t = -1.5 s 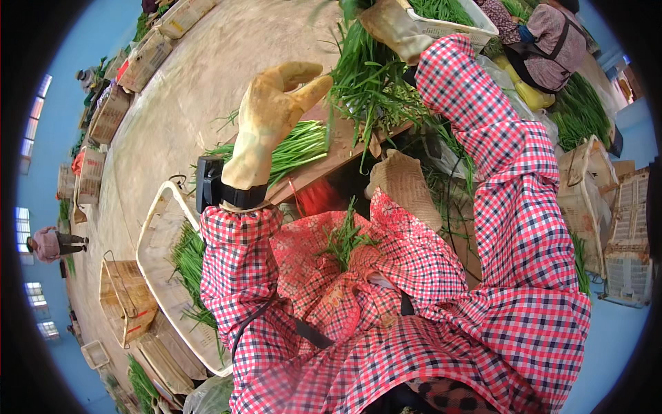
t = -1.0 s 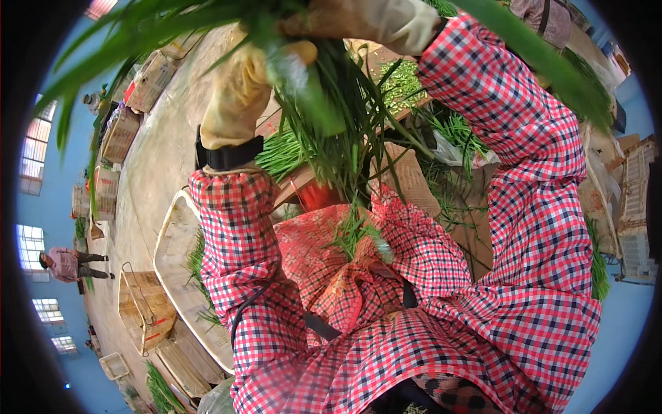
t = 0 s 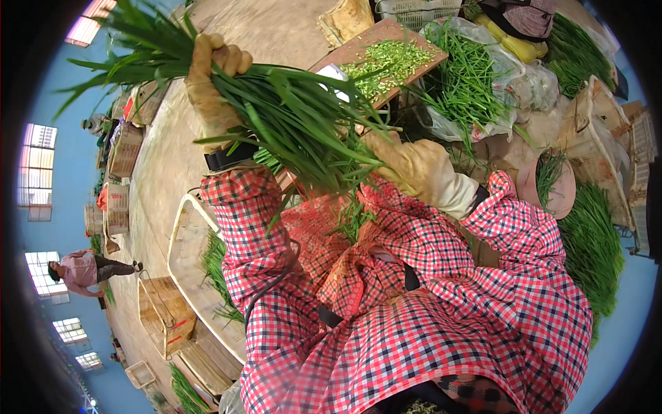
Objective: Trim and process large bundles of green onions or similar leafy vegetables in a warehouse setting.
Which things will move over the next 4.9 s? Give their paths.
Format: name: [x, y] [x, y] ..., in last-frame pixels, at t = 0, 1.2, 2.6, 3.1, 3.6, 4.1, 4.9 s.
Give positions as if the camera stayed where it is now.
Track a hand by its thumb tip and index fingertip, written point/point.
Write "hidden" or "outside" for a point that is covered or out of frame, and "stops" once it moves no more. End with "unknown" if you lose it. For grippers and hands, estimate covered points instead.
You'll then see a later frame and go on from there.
bunch of long green leafy stalks: [271, 101] [257, 136] [280, 115] [264, 122] [273, 114] [278, 106] [285, 101]
left hand: [196, 40]/[220, 42] [146, 115]/[162, 111] [194, 71]/[206, 71] [180, 83]/[191, 82] [189, 77]/[202, 75] [204, 64]/[219, 66] [218, 65]/[229, 65]
right hand: [379, 175]/[371, 139] [352, 160]/[337, 125] [412, 134]/[390, 110] [417, 158]/[405, 132] [428, 202]/[424, 176] [363, 124]/[359, 108] [367, 122]/[336, 112]

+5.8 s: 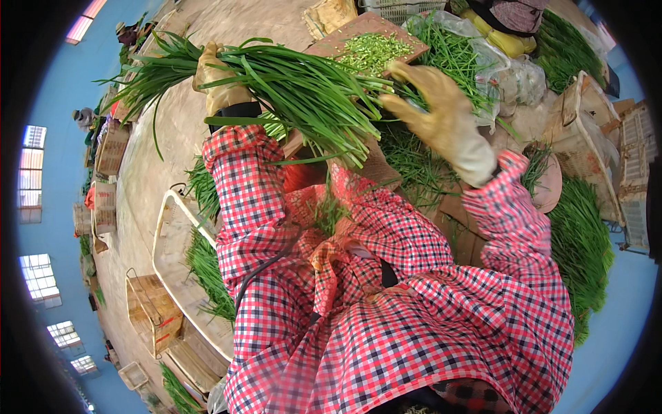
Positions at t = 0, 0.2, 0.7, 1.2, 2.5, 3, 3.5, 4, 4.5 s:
bunch of long green leafy stalks: [277, 83] [277, 82] [283, 73] [281, 69] [270, 74] [272, 62] [267, 62] stops
left hand: [207, 43]/[212, 49] [212, 44]/[218, 47] [244, 45]/[246, 46] [223, 63]/[224, 65] [199, 66]/[211, 68] [205, 55]/[203, 65] [194, 48]/[195, 61] [211, 54]/[206, 67] [209, 58]/[205, 65]
right hand: [386, 105]/[397, 70] [355, 86]/[357, 68] [348, 98]/[354, 74] [412, 86]/[404, 72] [387, 150]/[384, 143] [327, 132]/[315, 125] [379, 111]/[356, 93] [366, 97]/[357, 80] [354, 93]/[345, 76]

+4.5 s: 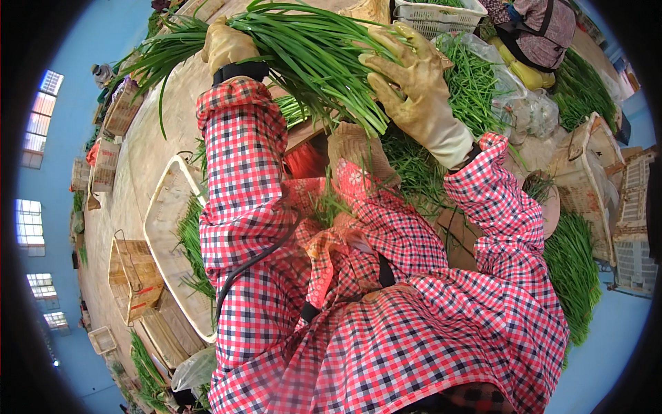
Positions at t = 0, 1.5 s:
bunch of long green leafy stalks: [290, 47] [273, 69]
left hand: [236, 34]/[231, 40] [212, 24]/[222, 20]
right hand: [367, 84]/[362, 67] [385, 108]/[377, 104]

